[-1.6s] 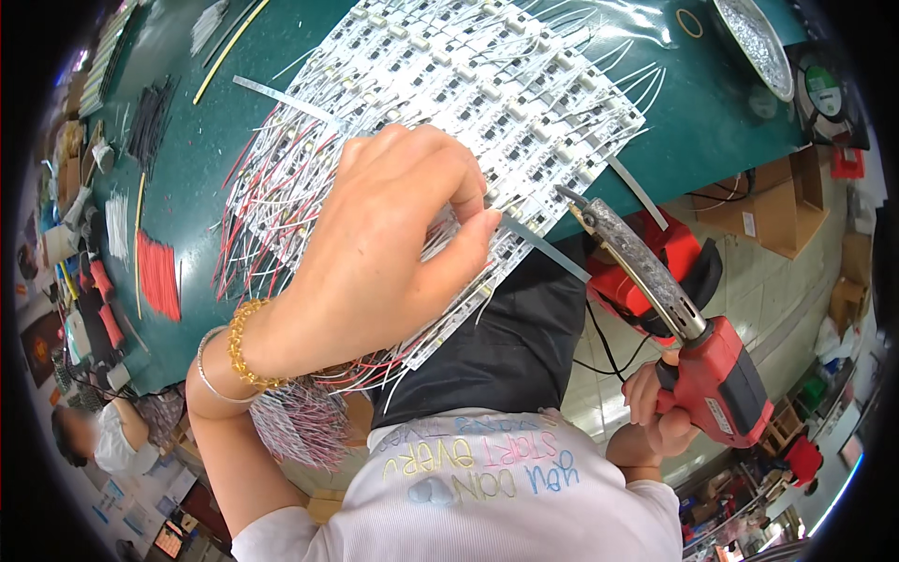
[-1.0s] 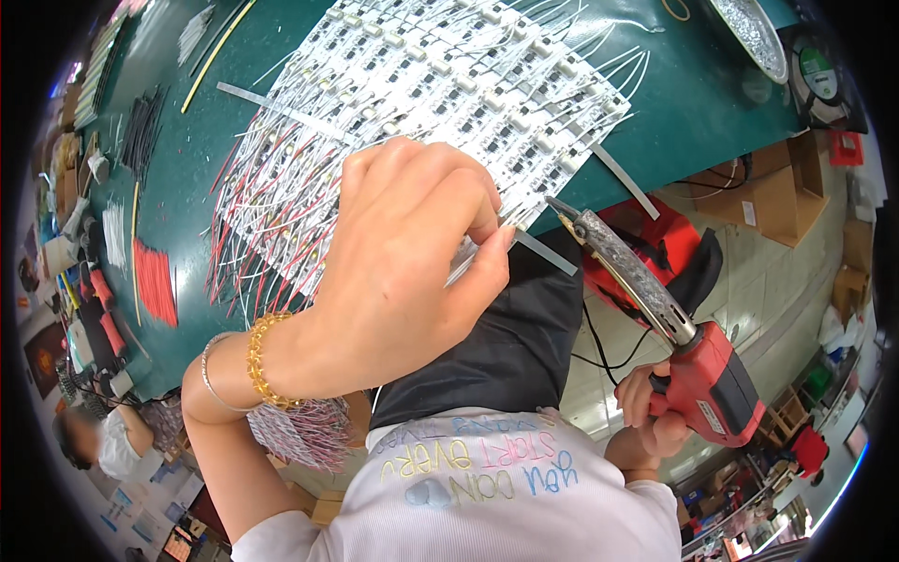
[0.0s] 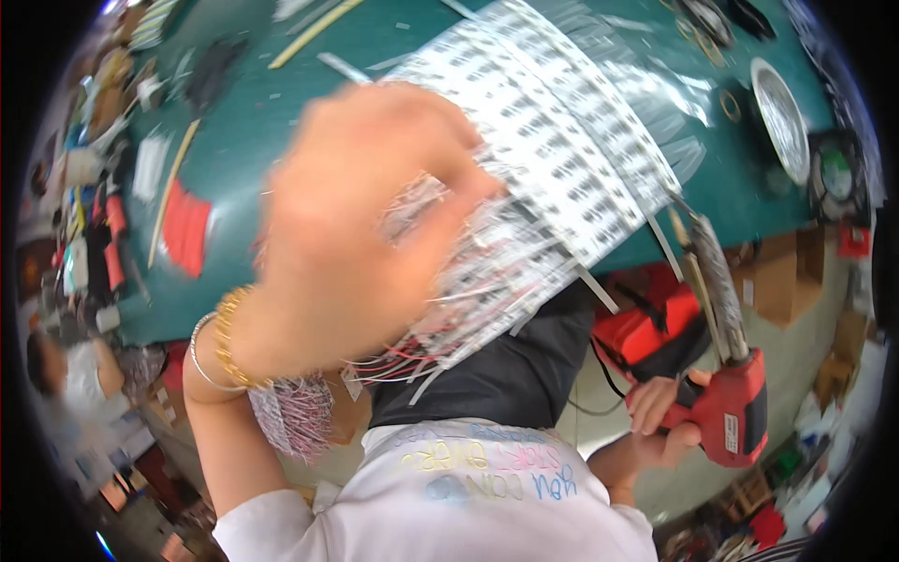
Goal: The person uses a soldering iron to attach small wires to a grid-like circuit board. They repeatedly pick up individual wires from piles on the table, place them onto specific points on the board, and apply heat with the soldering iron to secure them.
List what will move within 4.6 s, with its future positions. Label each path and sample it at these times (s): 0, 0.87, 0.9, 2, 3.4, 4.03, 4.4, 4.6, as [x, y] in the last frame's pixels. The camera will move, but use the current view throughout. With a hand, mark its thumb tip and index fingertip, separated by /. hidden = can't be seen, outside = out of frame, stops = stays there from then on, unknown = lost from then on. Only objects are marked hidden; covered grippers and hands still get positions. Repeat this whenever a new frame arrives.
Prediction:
red soldering gun: [735, 377] [757, 282] [758, 282] [770, 253] [647, 122] [697, 134] [683, 155] [667, 147]
small bunch of black wires: hidden hidden hidden [200, 49] [413, 64] [396, 36] [419, 78] [419, 77]
left hand: [432, 171]/[425, 169] [204, 83]/[196, 81] [211, 74]/[204, 73] [203, 48]/[194, 56] [414, 71]/[398, 82] [395, 46]/[380, 55] [432, 85]/[412, 94] [432, 86]/[411, 95]
right hand: [695, 444]/[698, 362] [731, 347]/[720, 286] [731, 349]/[720, 288] [736, 338]/[730, 262] [670, 225]/[656, 188] [708, 245]/[681, 182] [704, 271]/[672, 204] [694, 259]/[662, 206]

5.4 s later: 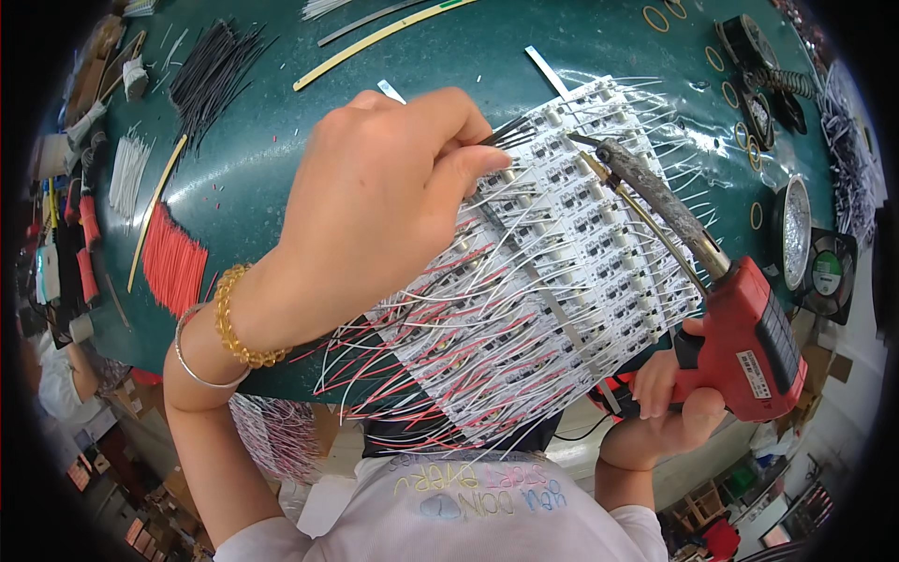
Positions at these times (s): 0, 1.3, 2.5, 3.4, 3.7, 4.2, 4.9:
red soldering gun: [733, 291] [703, 281] [699, 309] [722, 342] [713, 351] [700, 332] [706, 345]
small bunch of black wires: [494, 139] [492, 147] [503, 184] [525, 190] [528, 198] [511, 217] [516, 208]
left hand: [476, 157]/[464, 154] [504, 163]/[474, 163] [519, 191]/[490, 194] [503, 207]/[500, 192] [527, 219]/[510, 216] [534, 218]/[510, 221] [538, 212]/[512, 212]
right hand: [717, 401]/[690, 307] [697, 397]/[681, 324] [692, 415]/[670, 347] [701, 436]/[684, 351] [700, 440]/[678, 360] [696, 428]/[665, 360] [691, 443]/[672, 358]

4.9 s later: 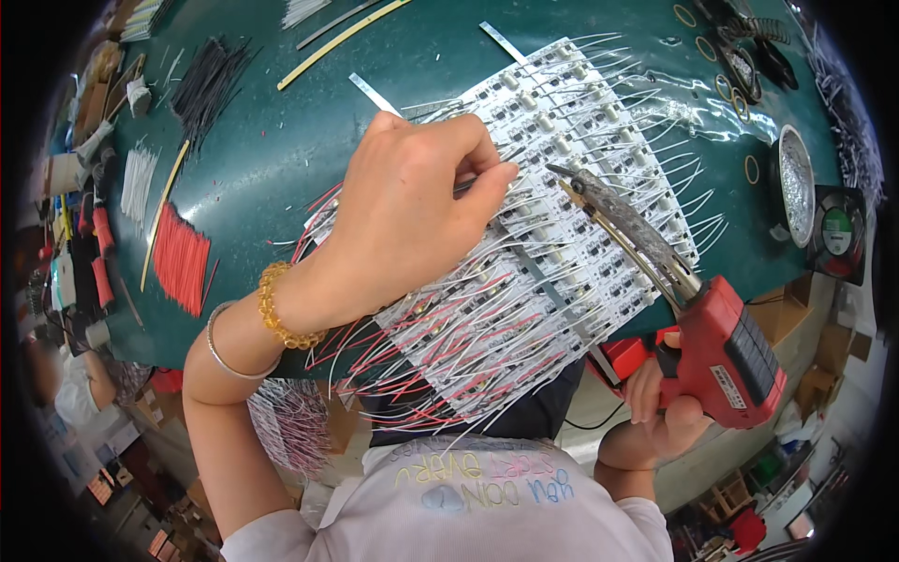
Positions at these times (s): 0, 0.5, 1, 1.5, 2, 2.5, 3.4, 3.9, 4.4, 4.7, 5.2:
red soldering gun: [709, 308] [701, 321] [702, 327] [716, 339] [701, 349] [687, 355] [703, 370] [707, 372] [717, 376] [717, 397] [678, 396]
small bunch of black wires: [485, 173] [495, 200] [494, 201] [514, 178] [526, 213] [541, 215] [542, 245] [564, 234] [563, 223] hidden hidden
left hand: [507, 176]/[481, 177] [513, 200]/[489, 201] [513, 200]/[486, 201] [491, 194]/[494, 183] [527, 216]/[515, 222] [528, 218]/[521, 229] [537, 242]/[537, 241] [541, 240]/[538, 239] [534, 230]/[543, 232] [557, 263]/[555, 273] [561, 264]/[552, 274]
right hand: [698, 416]/[675, 327] [698, 419]/[664, 346] [691, 424]/[667, 340] [703, 432]/[678, 346] [696, 439]/[669, 358] [670, 442]/[654, 369] [692, 452]/[666, 377] [685, 457]/[668, 377] [692, 462]/[675, 376] [688, 474]/[674, 389] [649, 464]/[659, 398]

